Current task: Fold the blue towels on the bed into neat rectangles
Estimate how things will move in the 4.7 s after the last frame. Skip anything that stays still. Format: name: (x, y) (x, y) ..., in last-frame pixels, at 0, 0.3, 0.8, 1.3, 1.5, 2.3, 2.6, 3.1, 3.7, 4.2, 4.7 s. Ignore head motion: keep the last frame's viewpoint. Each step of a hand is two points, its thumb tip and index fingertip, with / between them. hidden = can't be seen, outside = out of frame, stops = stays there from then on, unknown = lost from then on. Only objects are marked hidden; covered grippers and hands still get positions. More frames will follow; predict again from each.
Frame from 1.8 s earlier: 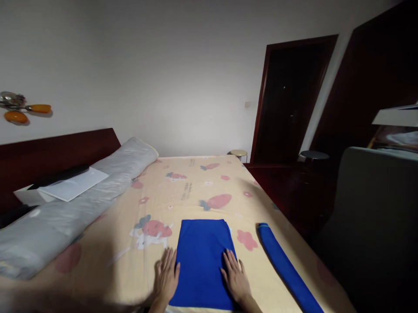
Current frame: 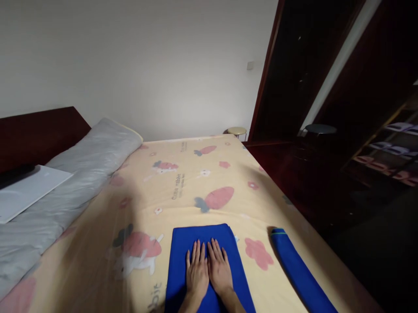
blue towel: (206, 268) (207, 274) (207, 286) (207, 287) (207, 288) (207, 286) (206, 282) (208, 294) (207, 285) (208, 289) (208, 289)
left hand: (206, 260)/(207, 243) (203, 279)/(203, 260) (176, 304)/(180, 278) outside outside outside outside outside outside outside outside
right hand: (209, 259)/(206, 242) (213, 271)/(211, 254) (249, 298)/(242, 274) outside outside outside outside outside outside outside outside

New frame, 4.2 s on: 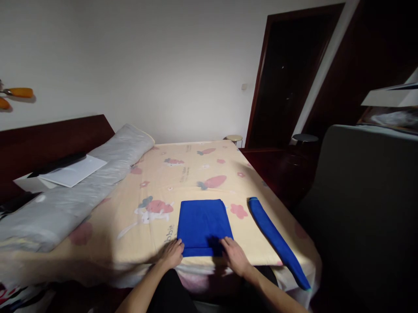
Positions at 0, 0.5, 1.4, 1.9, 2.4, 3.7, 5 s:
left hand: (179, 255)/(184, 252) (193, 263)/(201, 248) (190, 270)/(199, 246) (200, 276)/(206, 252) (193, 266)/(199, 249) (197, 267)/(204, 255) (185, 260)/(193, 247)
right hand: (227, 256)/(218, 243) (222, 281)/(210, 255) (225, 262)/(217, 246) (224, 283)/(209, 257) (223, 265)/(217, 259) (222, 272)/(215, 261) (230, 261)/(222, 251)

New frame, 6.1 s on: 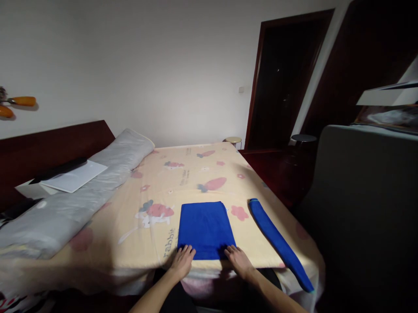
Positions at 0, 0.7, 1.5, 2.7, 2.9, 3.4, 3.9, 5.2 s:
left hand: (186, 261)/(195, 251) (186, 261)/(195, 251) (185, 261)/(195, 251) (185, 260)/(194, 251) (184, 259)/(195, 251) (191, 264)/(194, 261) (185, 256)/(186, 253) (190, 263)/(197, 251)
right hand: (231, 257)/(225, 254) (232, 259)/(225, 254) (231, 258)/(225, 254) (230, 256)/(225, 255) (230, 256)/(225, 255) (231, 263)/(226, 253) (233, 252)/(230, 247) (230, 264)/(220, 253)

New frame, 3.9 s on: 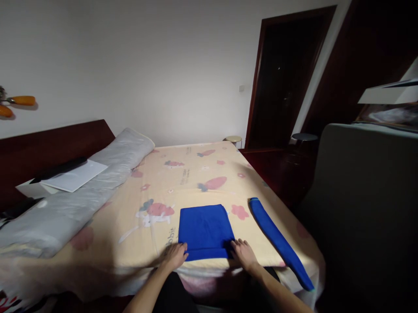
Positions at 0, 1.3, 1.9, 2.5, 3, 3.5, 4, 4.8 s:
left hand: (186, 255)/(187, 252) (190, 262)/(198, 250) (190, 259)/(202, 250) (188, 259)/(193, 245) (188, 259)/(197, 251) (189, 258)/(196, 251) (192, 266)/(199, 253) (190, 261)/(193, 246)
right hand: (234, 251)/(230, 246) (231, 263)/(221, 251) (229, 265)/(219, 250) (233, 262)/(226, 243) (233, 256)/(228, 252) (232, 255)/(229, 254) (229, 265)/(221, 250) (229, 263)/(222, 246)

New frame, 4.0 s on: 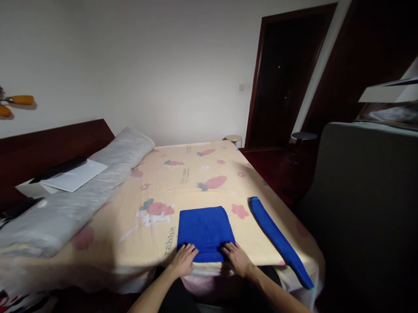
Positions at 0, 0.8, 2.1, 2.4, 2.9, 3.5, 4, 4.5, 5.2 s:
left hand: (192, 265)/(199, 252) (189, 260)/(193, 246) (188, 257)/(191, 249) stops

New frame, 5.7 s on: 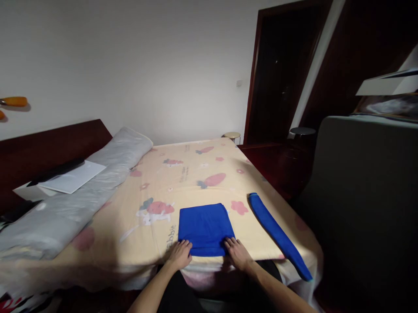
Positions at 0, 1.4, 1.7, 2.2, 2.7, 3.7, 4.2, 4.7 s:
left hand: (190, 255)/(193, 247) (190, 256)/(193, 247) (190, 256)/(193, 247) (190, 256)/(193, 247) (189, 256)/(193, 246) (181, 255)/(183, 250) (180, 250)/(180, 250) (194, 252)/(201, 246)
right hand: (229, 256)/(223, 242) (229, 256)/(223, 242) (229, 256)/(223, 242) (228, 256)/(223, 242) (228, 257)/(223, 242) (233, 252)/(228, 245) (232, 246)/(233, 244) (226, 249)/(220, 243)

